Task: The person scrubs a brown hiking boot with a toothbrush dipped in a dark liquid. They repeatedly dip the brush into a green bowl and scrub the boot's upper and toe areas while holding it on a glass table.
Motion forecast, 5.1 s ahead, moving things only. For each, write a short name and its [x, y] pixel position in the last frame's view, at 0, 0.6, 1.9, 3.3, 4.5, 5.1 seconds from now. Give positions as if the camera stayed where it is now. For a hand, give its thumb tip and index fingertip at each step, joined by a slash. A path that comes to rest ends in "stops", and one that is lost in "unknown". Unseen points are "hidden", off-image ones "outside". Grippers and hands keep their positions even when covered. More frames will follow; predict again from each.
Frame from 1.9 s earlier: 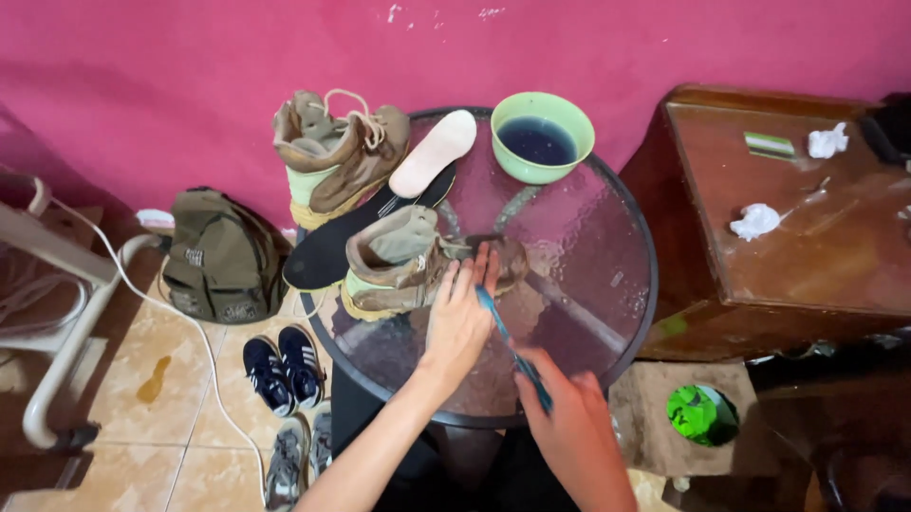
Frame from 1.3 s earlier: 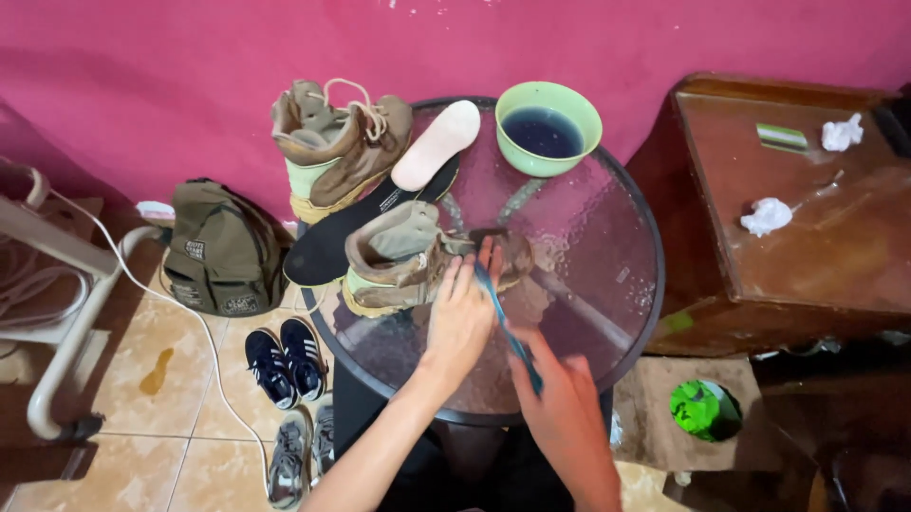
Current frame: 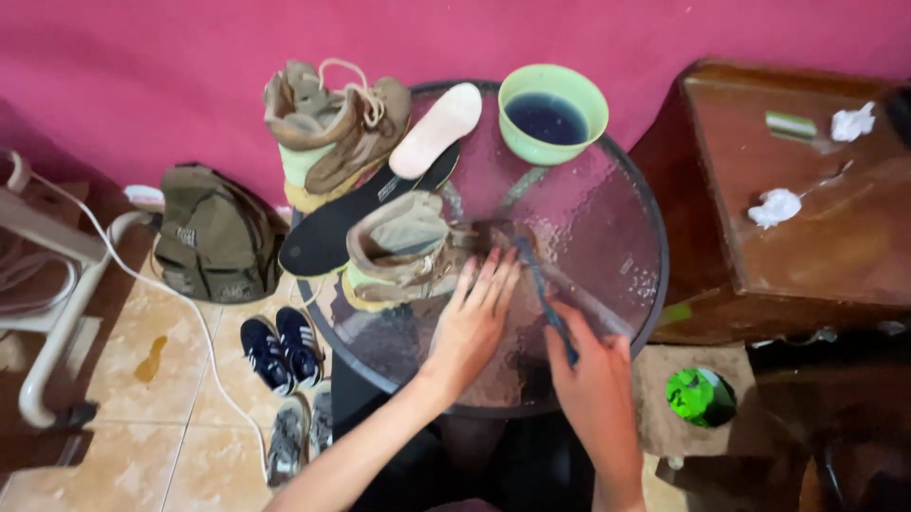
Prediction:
blue toothbrush: [545, 299] [525, 313] [526, 317] [512, 313] [526, 286] [520, 316]
left hand: [502, 312]/[519, 263] [519, 318]/[524, 267] [523, 320]/[523, 264] [517, 323]/[527, 267] [517, 324]/[522, 274] [524, 334]/[520, 293]
right hand: [548, 333]/[545, 304] [535, 342]/[526, 315] [536, 350]/[526, 320] [521, 347]/[513, 322] [533, 314]/[526, 279] [531, 348]/[520, 316]

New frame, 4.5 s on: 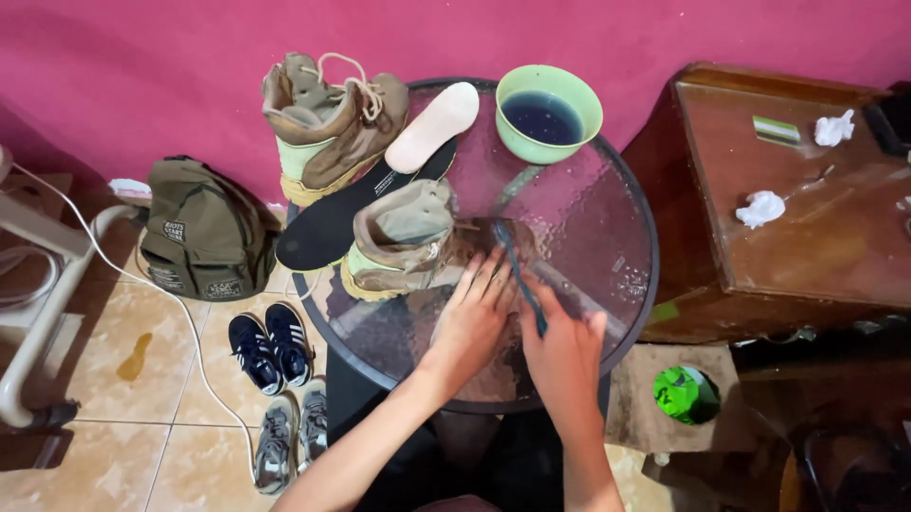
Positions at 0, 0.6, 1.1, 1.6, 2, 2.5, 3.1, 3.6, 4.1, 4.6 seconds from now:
blue toothbrush: [521, 280] [515, 310] [515, 285] [524, 272] [518, 319] [517, 288] [581, 151] [570, 136] stops
brown hiking boot: [431, 247] [432, 244] [431, 246] [437, 244] [432, 248] [430, 246] [439, 243] [448, 241] [504, 216] [499, 213]
left hand: [511, 319]/[517, 269] [518, 328]/[514, 288] [524, 323]/[520, 280] [521, 324]/[522, 280] [522, 321]/[520, 286] [511, 322]/[519, 278] [462, 301]/[487, 290] [426, 280]/[430, 251] [500, 274]/[520, 260] [495, 257]/[525, 238]
right hand: [528, 308]/[521, 273] [526, 341]/[515, 310] [526, 312]/[514, 282] [529, 297]/[528, 275] [525, 348]/[517, 319] [524, 314]/[519, 283] [586, 173]/[593, 167] [582, 139]/[577, 136] stops

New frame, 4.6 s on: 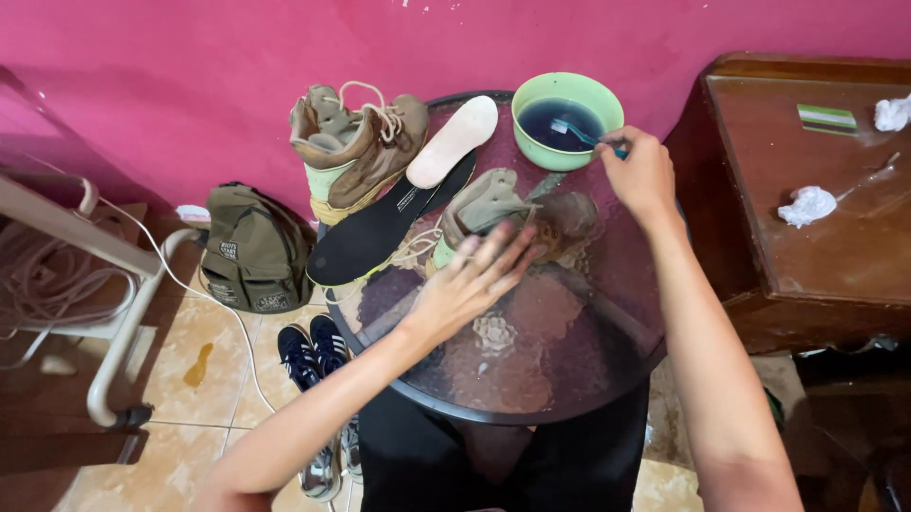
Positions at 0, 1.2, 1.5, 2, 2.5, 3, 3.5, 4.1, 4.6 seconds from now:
blue toothbrush: [588, 138] [591, 158] [599, 145] [590, 138] [582, 138] [586, 138] [592, 146] [526, 243] [502, 283]
brown hiking boot: [514, 223] [510, 230] [515, 227] [505, 231] [492, 241] [496, 238] stops
left hand: [506, 269]/[537, 249] [397, 265]/[404, 242] [439, 255]/[418, 207] [467, 219]/[438, 205] [427, 210]/[391, 187] [423, 191]/[461, 183] [384, 181]/[456, 166] [401, 186]/[458, 170] [406, 186]/[459, 174]
right hand: [603, 145]/[602, 138] [601, 177]/[605, 163] [606, 159]/[610, 148] [605, 152]/[603, 140] [595, 143]/[591, 139] [600, 147]/[595, 139] [603, 168]/[604, 151] [539, 278]/[539, 259] [517, 331]/[512, 309]

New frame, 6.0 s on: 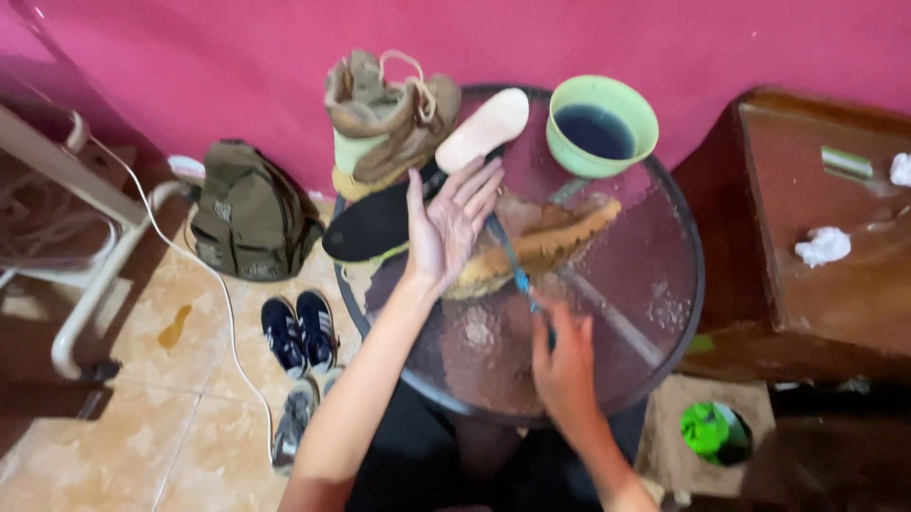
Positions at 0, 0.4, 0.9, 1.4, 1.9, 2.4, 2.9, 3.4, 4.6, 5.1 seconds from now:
blue toothbrush: [521, 279] [483, 329] [485, 290] [474, 331] [472, 324] [481, 296] [483, 325] [472, 325] [492, 279] [483, 324]
left hand: [414, 171]/[484, 157] [397, 173]/[469, 145] [396, 178]/[466, 146] [381, 187]/[443, 151] [383, 183]/[444, 144] [385, 189]/[445, 142] [383, 189]/[444, 142] [370, 199]/[421, 147] [383, 191]/[433, 146] [370, 189]/[425, 142]
right hand: [538, 321]/[532, 298] [495, 378]/[493, 352] [498, 339]/[495, 318] [485, 381]/[483, 359] [478, 382]/[480, 357] [494, 343]/[491, 322] [500, 381]/[491, 349] [479, 384]/[480, 357] [504, 328]/[501, 307] [497, 376]/[491, 355]

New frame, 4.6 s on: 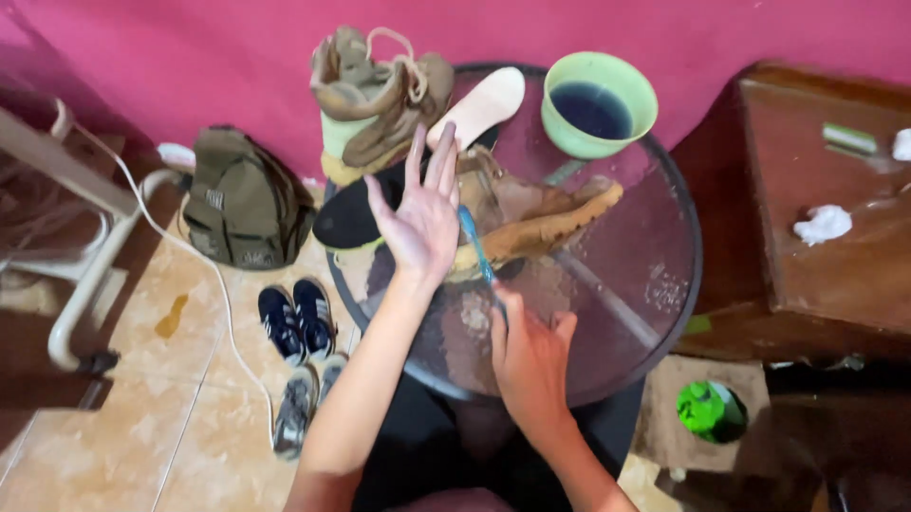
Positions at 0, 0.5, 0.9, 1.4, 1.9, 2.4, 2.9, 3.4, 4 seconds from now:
blue toothbrush: [484, 263] [475, 309] [468, 315] [482, 294] [491, 310] [524, 263] [546, 253] [544, 255] [516, 260]
left hand: [370, 174]/[421, 127] [357, 172]/[413, 122] [349, 188]/[394, 129] [359, 177]/[413, 124] [358, 199]/[429, 176] [340, 199]/[429, 173] [385, 191]/[445, 182] [403, 201]/[450, 194] [399, 199]/[447, 187]
right hand: [496, 313]/[493, 291] [490, 361]/[484, 339] [475, 367]/[476, 344] [497, 345]/[489, 317] [512, 349]/[502, 328] [542, 303]/[537, 282] [564, 293]/[560, 264] [560, 291]/[553, 269] [534, 299]/[525, 275]

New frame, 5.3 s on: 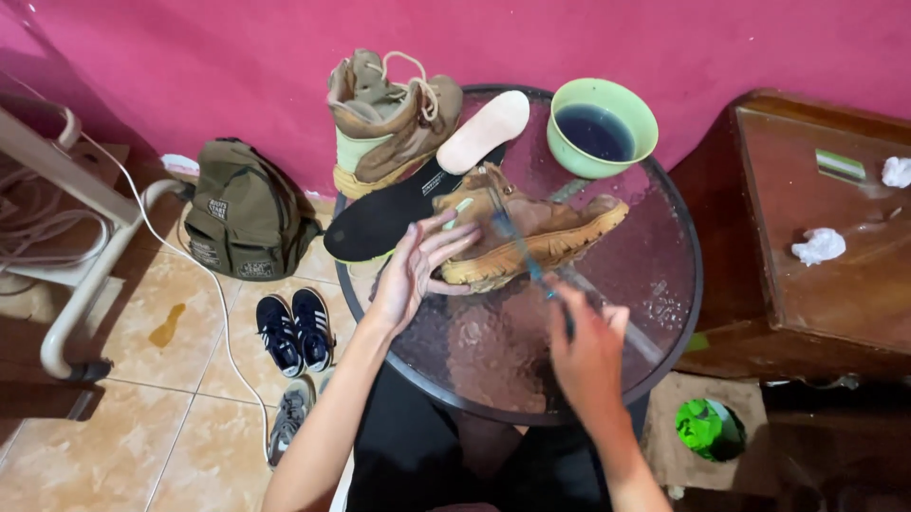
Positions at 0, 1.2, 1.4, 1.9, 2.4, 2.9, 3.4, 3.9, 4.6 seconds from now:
blue toothbrush: [532, 266] [549, 265] [488, 295] [518, 274] [520, 282] [530, 288] [513, 297] [659, 159] [625, 139]
brown hiking boot: [521, 229] [520, 233] [522, 232] [521, 229] [519, 229] [525, 228] [531, 227] [534, 225] [549, 235]
left hand: [416, 223]/[458, 212] [413, 217]/[465, 207] [421, 220]/[465, 206] [406, 216]/[463, 214] [450, 244]/[457, 222] [475, 267]/[448, 222] [491, 288]/[473, 228] [500, 202]/[487, 168] [496, 206]/[506, 183]
right hand: [553, 307]/[548, 286] [562, 305]/[560, 283] [512, 327]/[504, 306] [535, 300]/[535, 286] [539, 318]/[537, 297] [552, 324]/[544, 298] [533, 333]/[529, 315] [674, 163]/[675, 161] [636, 145]/[639, 143]

